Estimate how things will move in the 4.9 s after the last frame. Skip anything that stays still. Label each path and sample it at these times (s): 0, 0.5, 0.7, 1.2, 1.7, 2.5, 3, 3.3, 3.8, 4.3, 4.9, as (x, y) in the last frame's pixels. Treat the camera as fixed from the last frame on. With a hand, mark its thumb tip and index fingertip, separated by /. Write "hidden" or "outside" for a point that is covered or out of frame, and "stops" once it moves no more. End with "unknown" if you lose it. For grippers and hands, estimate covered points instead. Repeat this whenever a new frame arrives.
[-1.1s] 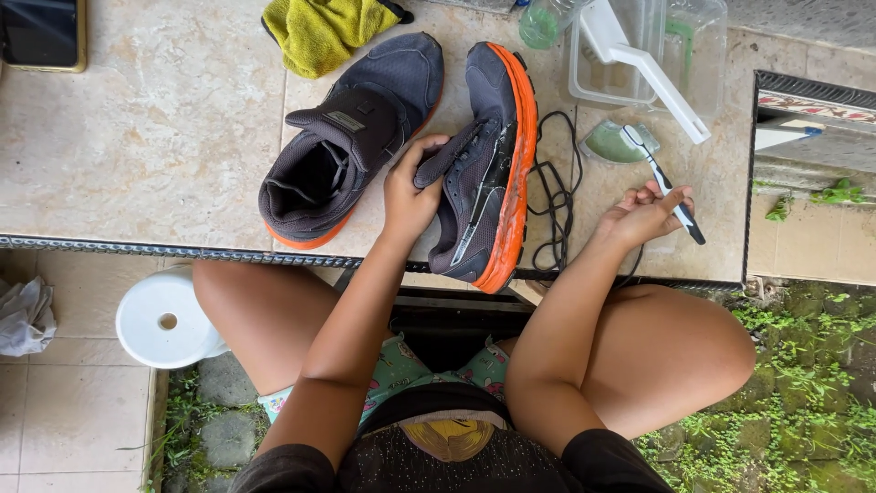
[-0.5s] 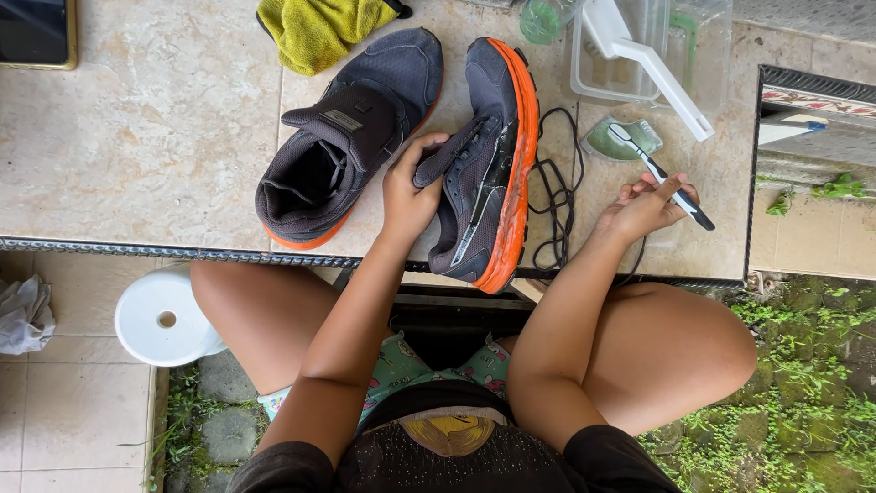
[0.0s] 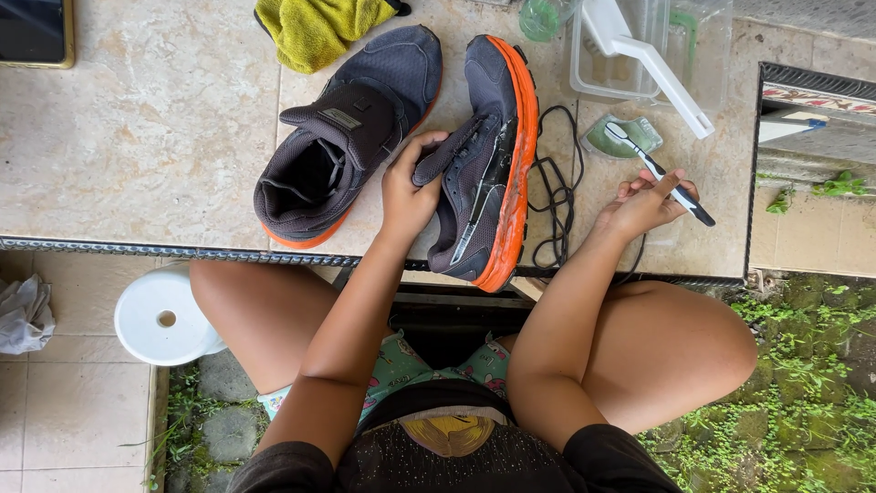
black and white toothbrush: (658, 173) (658, 172) (659, 173) (630, 163) (613, 161) (608, 149) (605, 156) (601, 159) (596, 160) (596, 157) (586, 170)
right hand: (684, 174)/(680, 181) (684, 174)/(681, 182) (686, 176)/(682, 185) (670, 162)/(664, 159) (649, 155)/(647, 155) (644, 148)/(641, 148) (643, 148)/(638, 151) (643, 150)/(627, 153) (630, 152)/(618, 155) (630, 151)/(617, 157) (615, 149)/(609, 150)

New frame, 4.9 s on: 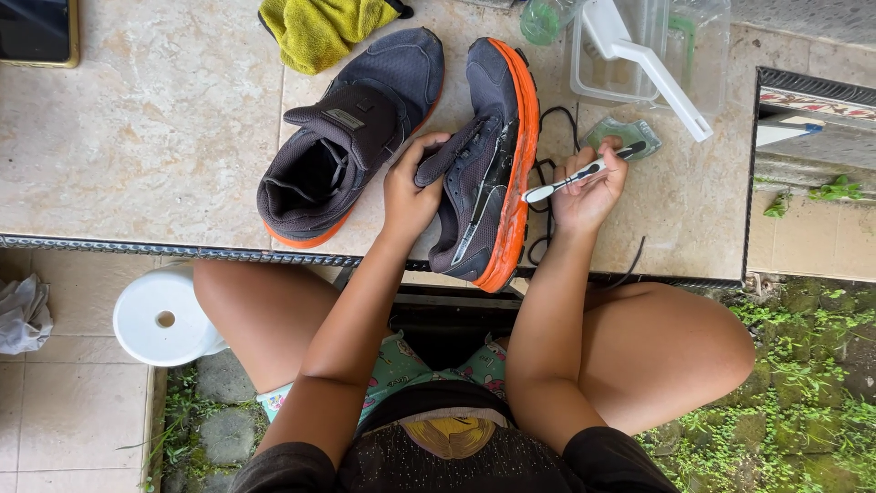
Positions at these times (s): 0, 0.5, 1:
right hand: (614, 151)/(608, 152) (627, 150)/(613, 154) (632, 150)/(615, 154)

